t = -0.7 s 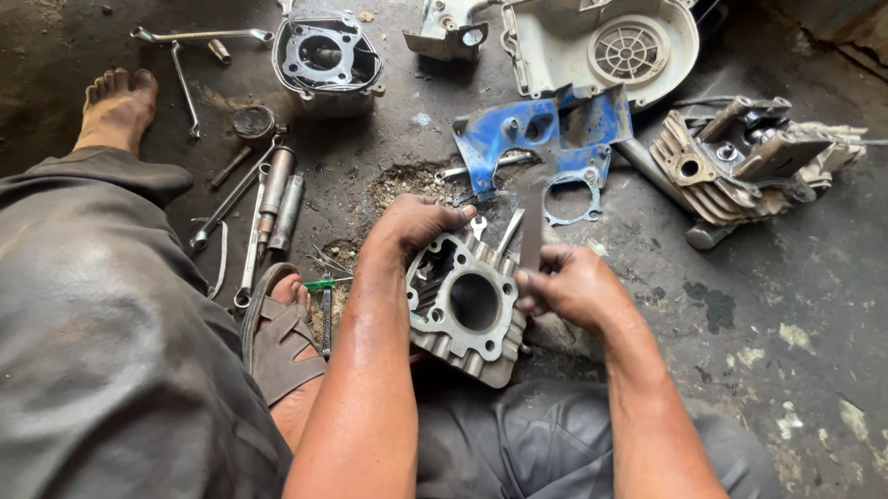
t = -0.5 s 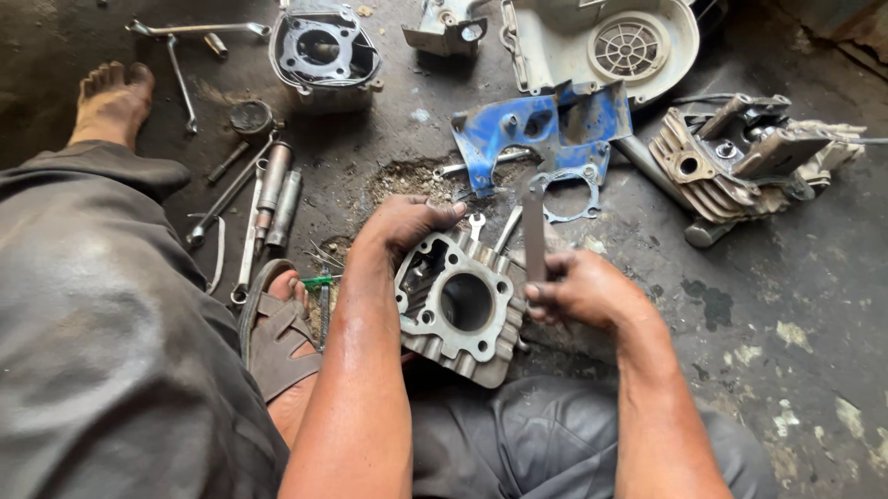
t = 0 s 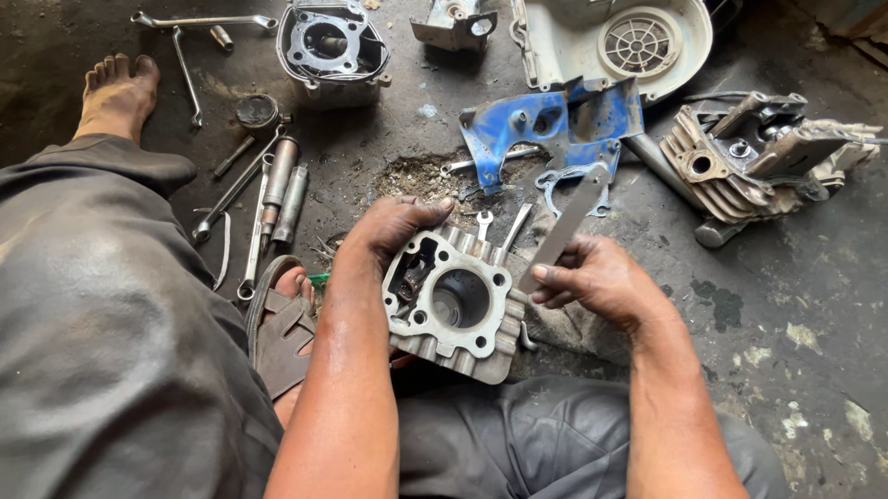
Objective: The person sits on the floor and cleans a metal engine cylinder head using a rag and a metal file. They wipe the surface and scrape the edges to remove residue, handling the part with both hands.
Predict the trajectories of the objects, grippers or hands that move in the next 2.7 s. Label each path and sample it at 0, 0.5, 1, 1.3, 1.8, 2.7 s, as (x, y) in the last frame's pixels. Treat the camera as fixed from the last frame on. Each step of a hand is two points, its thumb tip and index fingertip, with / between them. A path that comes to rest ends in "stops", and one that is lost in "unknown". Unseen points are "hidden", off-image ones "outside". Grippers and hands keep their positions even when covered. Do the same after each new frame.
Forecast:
flat metal file blade: (563, 230) (599, 209) (568, 234) (558, 247) (558, 243) (560, 235)
left hand: (450, 206)/(438, 220) (458, 217)/(439, 226) (478, 210)/(465, 222) (473, 215)/(463, 224) (468, 211)/(451, 213) (463, 213)/(454, 221)
right hand: (536, 270)/(534, 266) (540, 249)/(539, 237) (507, 258)/(501, 243) (503, 265)/(497, 252) (497, 260)/(493, 247) (500, 239)/(496, 227)

